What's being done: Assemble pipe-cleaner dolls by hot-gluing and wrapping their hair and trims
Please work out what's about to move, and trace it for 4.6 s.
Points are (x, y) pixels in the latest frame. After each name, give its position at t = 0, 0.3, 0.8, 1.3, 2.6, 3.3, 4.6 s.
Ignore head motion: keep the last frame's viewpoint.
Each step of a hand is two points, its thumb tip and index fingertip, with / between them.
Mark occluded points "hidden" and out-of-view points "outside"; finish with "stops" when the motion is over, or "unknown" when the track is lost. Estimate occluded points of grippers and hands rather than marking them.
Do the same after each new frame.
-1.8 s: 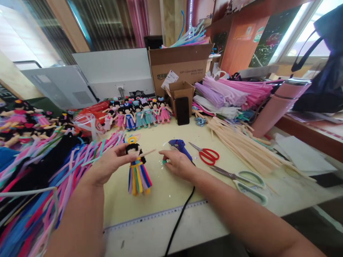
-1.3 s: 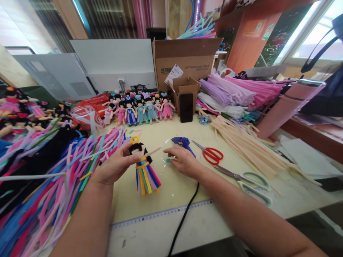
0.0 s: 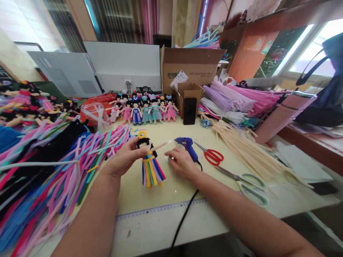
pipe-cleaner doll with rainbow skirt: (149, 159) (149, 159) (147, 158) (148, 161) (160, 171) stops
left hand: (151, 150)/(149, 143) (150, 150)/(149, 142) (148, 150)/(147, 141) (149, 151)/(149, 142) (166, 163)/(165, 157) stops
right hand: (171, 159)/(164, 156) (173, 160)/(166, 155) (168, 162)/(161, 159) (188, 143)/(183, 141) (181, 151)/(191, 154) stops

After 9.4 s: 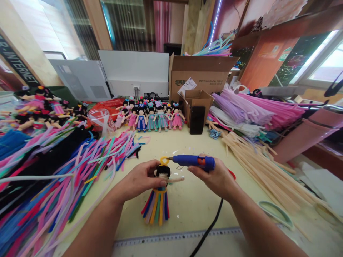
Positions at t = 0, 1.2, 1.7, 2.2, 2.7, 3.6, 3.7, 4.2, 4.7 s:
pipe-cleaner doll with rainbow skirt: (159, 191) (149, 179) (151, 180) (156, 188) (167, 195) (167, 197) stops
small teal pom-pom: hidden (171, 182) (169, 182) (180, 160) (175, 165) stops
blue hot glue gun: (193, 161) (196, 152) stops
left hand: (168, 184)/(166, 175) (155, 170)/(155, 157) (156, 172)/(157, 159) (163, 180)/(164, 166) (172, 189)/(175, 178) (172, 190)/(175, 180) stops
right hand: (187, 167)/(198, 172) (179, 182)/(170, 181) (174, 182)/(170, 182) (180, 165)/(181, 161) (178, 168)/(176, 166) (178, 170)/(172, 168) (177, 170)/(172, 168) (176, 170)/(174, 166) (176, 169)/(176, 161)

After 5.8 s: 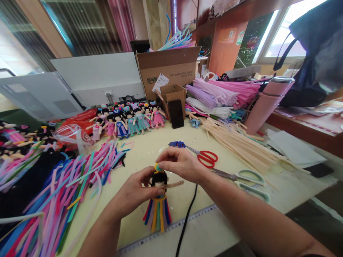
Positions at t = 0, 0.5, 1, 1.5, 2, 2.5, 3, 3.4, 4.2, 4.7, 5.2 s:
pipe-cleaner doll with rainbow skirt: (159, 198) (158, 197) (158, 197) (158, 197) (158, 196) (159, 197) (159, 197) (158, 196) (158, 196) (146, 176) (151, 173)
small teal pom-pom: (159, 168) (158, 166) (158, 167) (158, 166) (158, 166) (159, 167) (159, 167) (157, 165) (157, 165) (134, 154) (139, 149)
left hand: (162, 192)/(164, 177) (162, 190)/(163, 176) (162, 191)/(163, 179) (162, 190)/(164, 177) (163, 189)/(163, 177) (162, 190)/(165, 177) (163, 188)/(165, 177) (163, 189)/(163, 177) (162, 188)/(163, 175) (147, 168)/(143, 159) (135, 158)/(145, 154)
right hand: (158, 167)/(158, 165) (156, 167)/(156, 160) (157, 167)/(157, 161) (157, 167)/(157, 161) (157, 163)/(156, 161) (159, 167)/(158, 165) (159, 165)/(157, 163) (158, 164)/(156, 160) (157, 162)/(157, 159) (155, 164)/(156, 162) (151, 177)/(151, 172)

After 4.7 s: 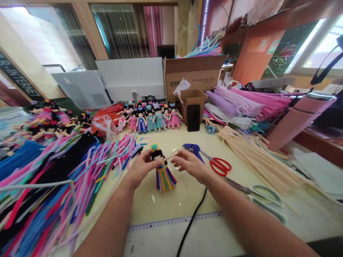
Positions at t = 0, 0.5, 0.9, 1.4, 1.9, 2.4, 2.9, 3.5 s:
pipe-cleaner doll with rainbow skirt: (162, 168) (167, 167) (171, 160) (167, 163) stops
small teal pom-pom: (154, 147) (159, 143) (168, 137) (163, 140) (165, 141) (169, 142) (169, 141) (166, 141)
left hand: (164, 162)/(161, 153) (156, 150)/(162, 150) (166, 157)/(170, 155) (170, 162)/(170, 161) (167, 161)/(169, 157) (168, 162)/(168, 158) stops
right hand: (171, 159)/(171, 158) (167, 169)/(166, 166) (169, 162)/(168, 160) (166, 162)/(164, 159) (164, 163)/(158, 161) (165, 165)/(162, 161) (166, 165)/(163, 159) (166, 164)/(166, 159)

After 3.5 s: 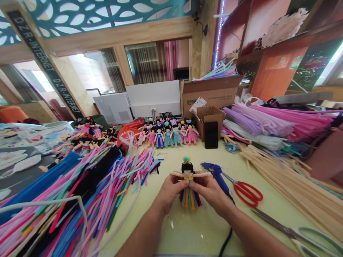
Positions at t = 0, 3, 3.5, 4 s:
left hand: (191, 182)/(186, 177) (155, 134)/(152, 134) (158, 134)/(155, 134) unknown

